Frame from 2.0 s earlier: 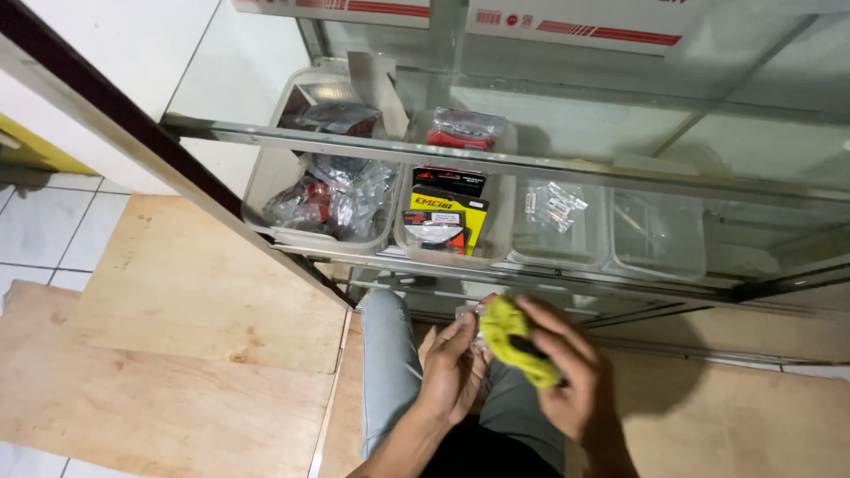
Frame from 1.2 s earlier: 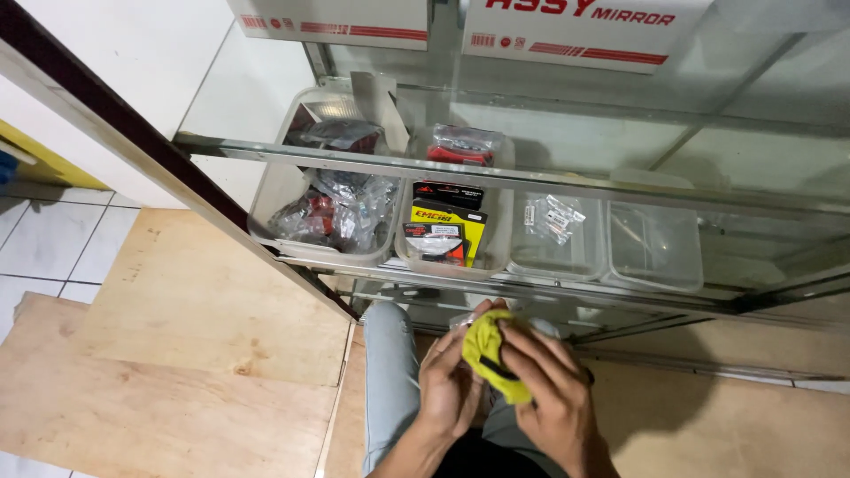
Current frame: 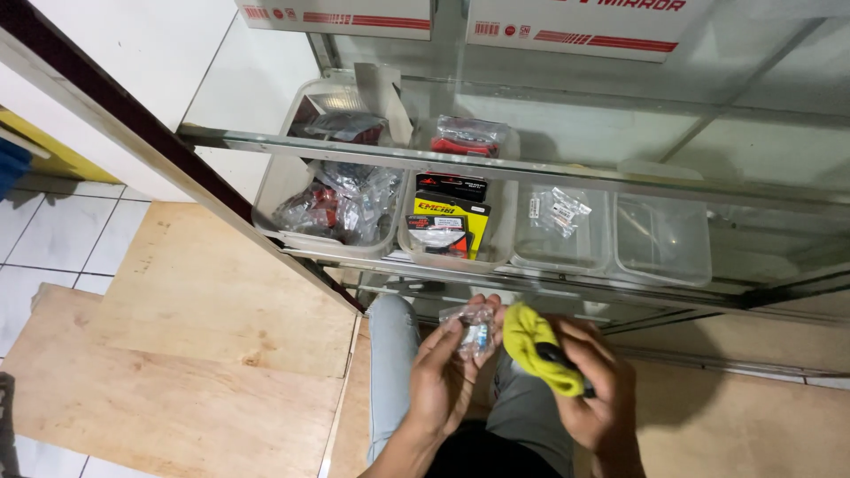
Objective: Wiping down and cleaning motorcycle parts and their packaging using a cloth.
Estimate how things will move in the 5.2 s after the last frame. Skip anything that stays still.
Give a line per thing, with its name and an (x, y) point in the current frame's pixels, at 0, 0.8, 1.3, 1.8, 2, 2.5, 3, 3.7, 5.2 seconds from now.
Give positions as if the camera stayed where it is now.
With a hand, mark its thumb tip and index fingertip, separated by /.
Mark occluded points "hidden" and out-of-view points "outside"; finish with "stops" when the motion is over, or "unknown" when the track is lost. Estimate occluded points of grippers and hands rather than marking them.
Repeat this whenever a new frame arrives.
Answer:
yellow cloth with black trim: (538, 349) (473, 333) (528, 371) (494, 382) (530, 391) (502, 386) (501, 365) (546, 390) (578, 382)
left hand: (457, 324)/(483, 298) (440, 320)/(486, 299) (442, 317)/(491, 299) (440, 321)/(499, 304) (469, 329)/(497, 306) (457, 324)/(487, 304) (465, 327)/(496, 309) (493, 337)/(495, 300) (562, 203)/(560, 187)
right hand: (541, 361)/(540, 329) (499, 372)/(486, 320) (563, 392)/(546, 345) (521, 406)/(489, 364) (556, 413)/(530, 379) (520, 399)/(501, 370) (519, 385)/(507, 353) (555, 404)/(543, 375) (580, 397)/(576, 365)

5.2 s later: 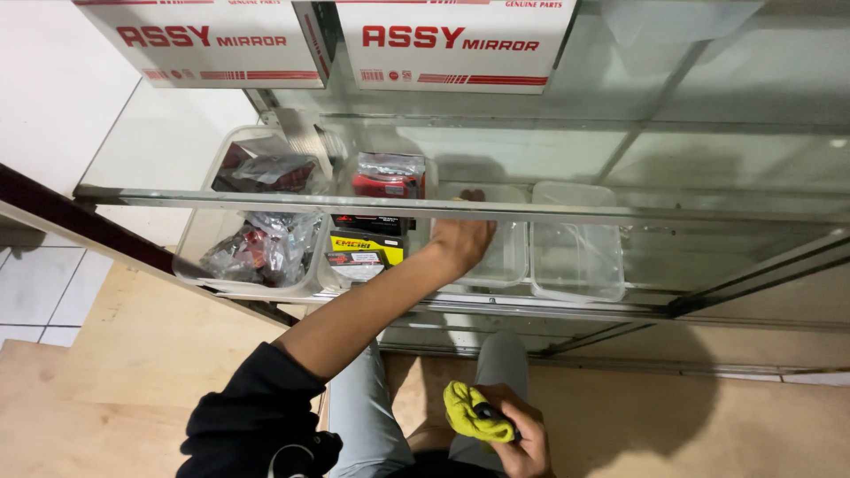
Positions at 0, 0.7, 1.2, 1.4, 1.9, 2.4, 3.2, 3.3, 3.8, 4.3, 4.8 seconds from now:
yellow cloth with black trim: (475, 413) (473, 411) (447, 419) (442, 421) (429, 426) (434, 430) (469, 404) (472, 395) (348, 392) (403, 366) (369, 440)
clear bag with coiled black cable part: (275, 222) (275, 222) (275, 222) (275, 222) (275, 222) (265, 220) (266, 384) (295, 382) (321, 350) (341, 372) (349, 352)
clear plastic tub of small packets: (489, 246) (489, 246) (476, 242) (468, 250) (455, 273) stops
left hand: (481, 230)/(480, 214) (489, 257)/(485, 245) (482, 304)/(478, 301) (479, 316)/(480, 318) (250, 257)/(263, 250) (249, 209)/(248, 219) (245, 402)/(257, 373) (282, 397)/(287, 352) (299, 381)/(310, 332) (291, 387)/(326, 331) (292, 369)/(328, 321)
right hand: (477, 428)/(473, 396) (478, 428)/(470, 399) (454, 437)/(446, 406) (451, 437)/(446, 403) (439, 442)/(427, 412) (444, 445)/(431, 415) (481, 423)/(477, 403) (481, 414)/(482, 394) (357, 416)/(353, 394) (405, 374)/(407, 357) (378, 462)/(372, 426)

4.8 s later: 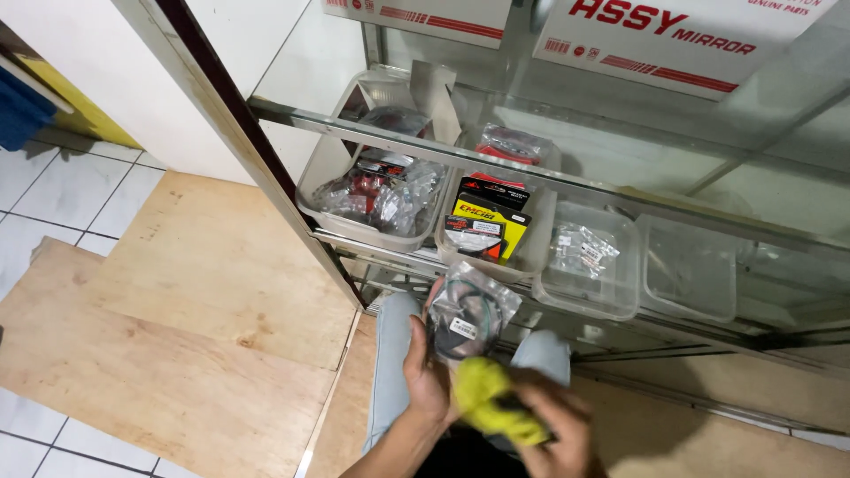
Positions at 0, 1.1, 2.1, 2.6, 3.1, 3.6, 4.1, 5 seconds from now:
yellow cloth with black trim: (495, 401) (470, 318) (467, 396) (473, 326) (521, 284) (509, 395) (489, 360) (490, 400)
clear bag with coiled black cable part: (470, 313) (467, 351) (472, 310) (470, 287) (489, 326) (486, 300) (484, 296) (490, 311)
left hand: (414, 318)/(447, 279) (422, 322)/(476, 296) (417, 317)/(454, 299) (429, 318)/(473, 304) (446, 311)/(491, 286) (430, 300)/(484, 288) (431, 310)/(484, 305) (432, 316)/(483, 315)
right hand: (503, 424)/(500, 388) (481, 343)/(468, 319) (488, 426)/(473, 396) (482, 354)/(473, 330) (537, 303)/(525, 280) (547, 437)/(514, 396) (511, 396)/(498, 369) (510, 429)/(498, 395)

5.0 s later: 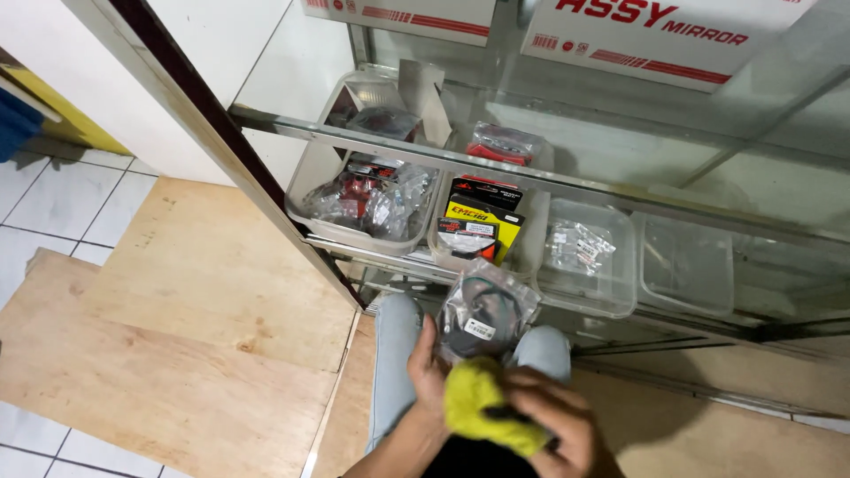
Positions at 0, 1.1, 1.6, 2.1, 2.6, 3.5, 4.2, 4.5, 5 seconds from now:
yellow cloth with black trim: (486, 405) (494, 323) (570, 332) (482, 409) (487, 355) (468, 403) (453, 393) (540, 306) (470, 397)
clear bag with coiled black cable part: (485, 313) (470, 342) (499, 338) (487, 319) (479, 299) (479, 318) (477, 316) (489, 339) (482, 317)
left hand: (426, 320)/(477, 318) (443, 323)/(495, 299) (455, 336)/(498, 304) (431, 321)/(478, 309) (442, 326)/(471, 286) (415, 320)/(456, 281) (399, 326)/(473, 337) (414, 333)/(493, 290) (402, 322)/(445, 375)
right hand: (506, 434)/(494, 400) (505, 354)/(498, 324) (585, 366)/(582, 317) (512, 444)/(486, 409) (494, 386)/(493, 363) (503, 440)/(476, 408) (490, 434)/(459, 399) (559, 336)/(558, 304) (497, 430)/(475, 388)

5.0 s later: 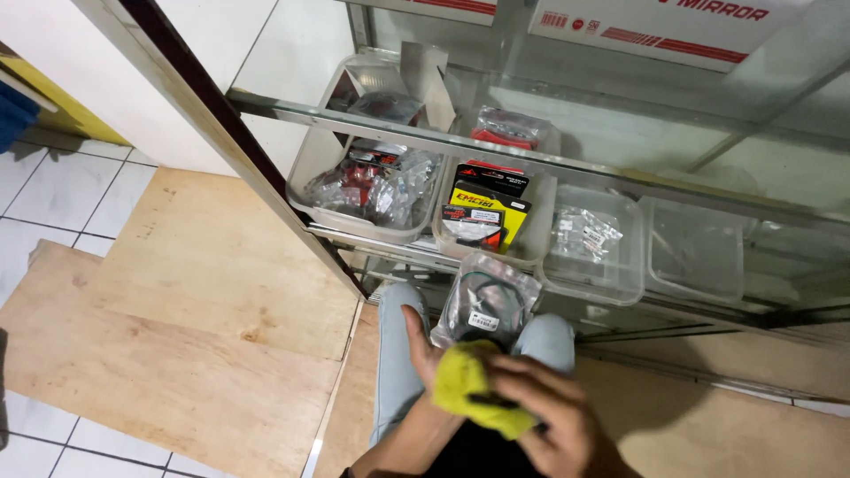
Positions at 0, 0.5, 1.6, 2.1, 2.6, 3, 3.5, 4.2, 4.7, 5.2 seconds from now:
yellow cloth with black trim: (475, 388) (467, 336) (537, 353) (457, 378) (580, 284) (467, 357) (572, 292) (555, 347) (453, 381) (474, 316)
clear bag with coiled black cable part: (486, 307) (485, 283) (481, 313) (478, 303) (501, 323) (475, 290) (490, 321) (481, 317) (475, 305) (461, 285)
left hand: (405, 312)/(449, 365) (417, 318)/(488, 287) (414, 312)/(501, 277) (412, 309)/(481, 298) (442, 325)/(496, 300) (429, 317)/(477, 297) (457, 328)/(494, 294) (424, 312)/(482, 283) (406, 310)/(473, 293) (435, 311)/(462, 293)
right hand: (503, 421)/(480, 379) (485, 372)/(472, 344) (556, 394)/(549, 339) (478, 413)/(463, 378) (588, 326)/(599, 279) (485, 393)/(473, 371) (579, 323)/(585, 282) (556, 376)/(568, 339) (473, 432)/(458, 388) (488, 353)/(482, 325)

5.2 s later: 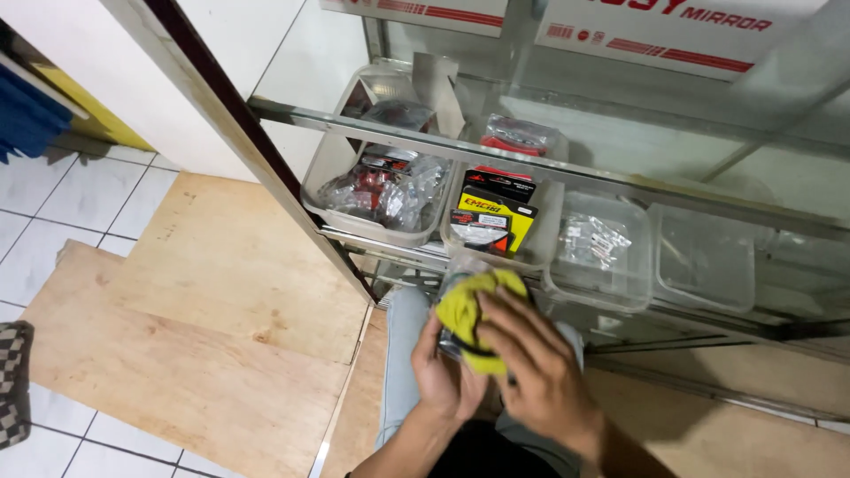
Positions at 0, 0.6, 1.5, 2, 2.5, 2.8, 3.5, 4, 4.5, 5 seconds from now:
yellow cloth with black trim: (475, 316) (498, 309) (467, 358) (511, 306) (502, 378) (500, 308) (484, 319) (528, 365) (462, 375) (495, 308)
clear bag with coiled black cable part: (464, 285) (491, 362) (475, 297) (487, 346) (464, 305) (481, 347) (477, 358) (472, 325) (474, 301) (484, 356)
left hand: (437, 311)/(465, 293) (465, 324)/(502, 315) (426, 295)/(475, 296) (443, 302)/(508, 294) (410, 295)/(461, 282) (452, 313)/(491, 295) (453, 323)/(488, 308) (440, 313)/(479, 299) (425, 298)/(455, 299) (460, 320)/(491, 302)
right hand: (490, 352)/(483, 324) (530, 333)/(509, 320) (486, 383)/(484, 376) (530, 339)/(529, 310) (526, 404)/(515, 377) (523, 336)/(516, 317) (504, 338)/(499, 327) (532, 385)/(549, 358) (472, 405)/(466, 383) (508, 331)/(507, 319)

